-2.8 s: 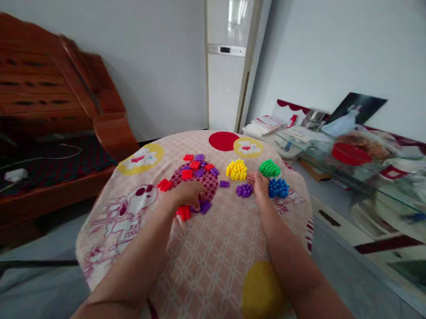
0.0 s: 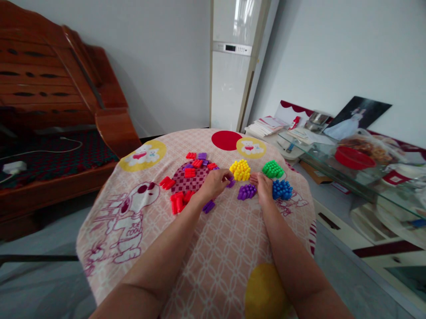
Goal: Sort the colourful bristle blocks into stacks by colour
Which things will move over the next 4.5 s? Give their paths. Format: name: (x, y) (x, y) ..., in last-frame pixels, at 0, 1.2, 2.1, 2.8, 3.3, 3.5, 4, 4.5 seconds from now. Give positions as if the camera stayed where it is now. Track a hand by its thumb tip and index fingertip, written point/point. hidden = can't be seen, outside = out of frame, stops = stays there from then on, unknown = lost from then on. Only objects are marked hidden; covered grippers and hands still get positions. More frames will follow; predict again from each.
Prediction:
purple bristle block: (230, 177) (241, 203) (242, 190) hidden hidden hidden hidden hidden
purple bristle block: (202, 156) (202, 156) (202, 156) (207, 161) (211, 165) (212, 167) hidden hidden
left hand: (226, 183)/(232, 180) (240, 206)/(241, 200) (243, 195)/(242, 189) (207, 159)/(208, 158) (197, 176)/(204, 173) (208, 170)/(215, 166) (251, 206)/(254, 208) (252, 196)/(253, 201)

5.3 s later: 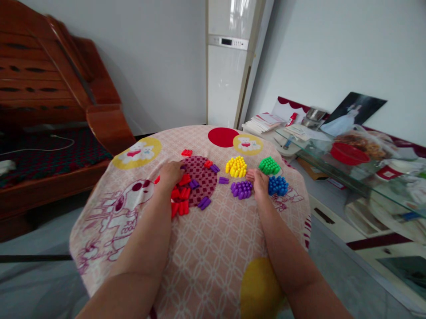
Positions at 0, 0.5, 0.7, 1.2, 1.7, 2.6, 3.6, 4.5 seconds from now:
purple bristle block: (205, 167) (223, 166) (236, 175) hidden hidden hidden hidden hidden

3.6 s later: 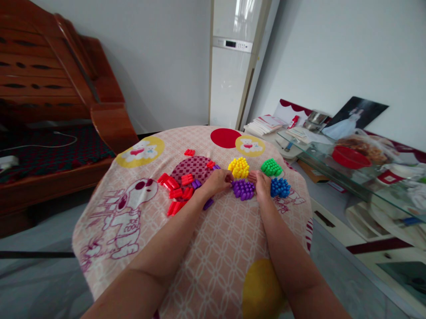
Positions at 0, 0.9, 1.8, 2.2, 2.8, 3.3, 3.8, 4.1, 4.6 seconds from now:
purple bristle block: (217, 167) (219, 172) (220, 187) (225, 185) hidden hidden hidden hidden hidden
purple bristle block: (196, 184) hidden hidden hidden hidden (202, 182) (233, 189) (235, 192) hidden
left hand: (229, 185)/(233, 182) (217, 177)/(218, 170) (217, 190)/(219, 187) (224, 189)/(225, 185) (219, 188)/(220, 183) (198, 189)/(200, 184) (228, 191)/(234, 191) (230, 191)/(235, 192) (206, 205)/(210, 200)

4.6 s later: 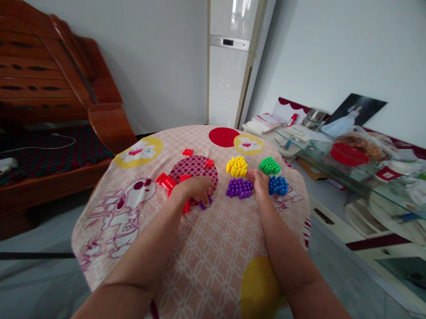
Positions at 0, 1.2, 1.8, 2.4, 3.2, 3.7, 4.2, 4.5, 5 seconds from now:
pile of red bristle blocks: (172, 187) (172, 187) (172, 187) (172, 187) (172, 187) (172, 187) (177, 206) (179, 227) (182, 232)
left hand: (205, 204)/(209, 199) (236, 194)/(241, 192) (236, 194)/(239, 195) (238, 192)/(241, 188) (214, 161)/(211, 158) unknown
right hand: (254, 170)/(248, 172) (255, 170)/(248, 172) (254, 170)/(248, 172) (255, 170)/(249, 172) (255, 169)/(248, 172) (256, 172)/(250, 172) (264, 202)/(256, 196) (265, 203)/(256, 198) (267, 204)/(256, 201)

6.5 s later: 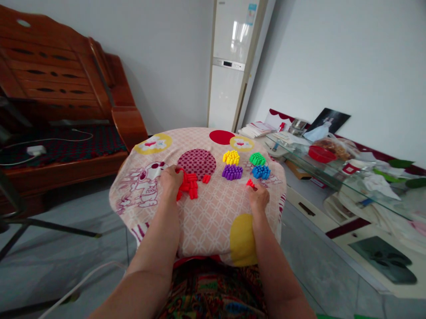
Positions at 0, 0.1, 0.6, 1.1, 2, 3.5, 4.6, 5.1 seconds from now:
red bristle block: (178, 170) (175, 168) (243, 185) (243, 190) (247, 189) (249, 188) (249, 192) (249, 192)
red bristle block: (206, 178) (206, 178) (206, 178) (206, 178) (206, 178) (206, 178) (225, 178) (239, 188)
left hand: (180, 170)/(179, 166) (177, 166)/(178, 162) (244, 188)/(245, 189) (244, 196)/(246, 189) (249, 195)/(246, 193) (254, 190)/(251, 186) (225, 184)/(226, 178) (240, 193)/(242, 184)
right hand: (250, 186)/(249, 188) (251, 186)/(249, 187) (262, 182)/(253, 187) (263, 182)/(253, 186) unknown

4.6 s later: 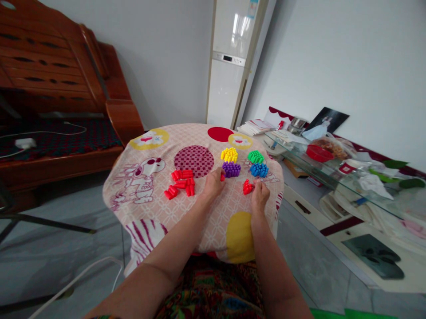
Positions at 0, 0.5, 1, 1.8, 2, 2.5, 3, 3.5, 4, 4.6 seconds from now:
red bristle block: (222, 175) (236, 185) (242, 183) stops
red bristle block: (177, 175) (177, 175) (177, 175) (177, 175) (181, 173) (211, 168) (235, 180) (233, 179) (236, 182) (237, 182)
left hand: (222, 181)/(224, 175) (237, 190)/(239, 182) (240, 188)/(243, 182) (206, 168)/(207, 160) (182, 174)/(183, 165) (214, 172)/(214, 170) (237, 181)/(237, 184) (238, 181)/(238, 181) (235, 187)/(239, 182) (234, 187)/(238, 181)

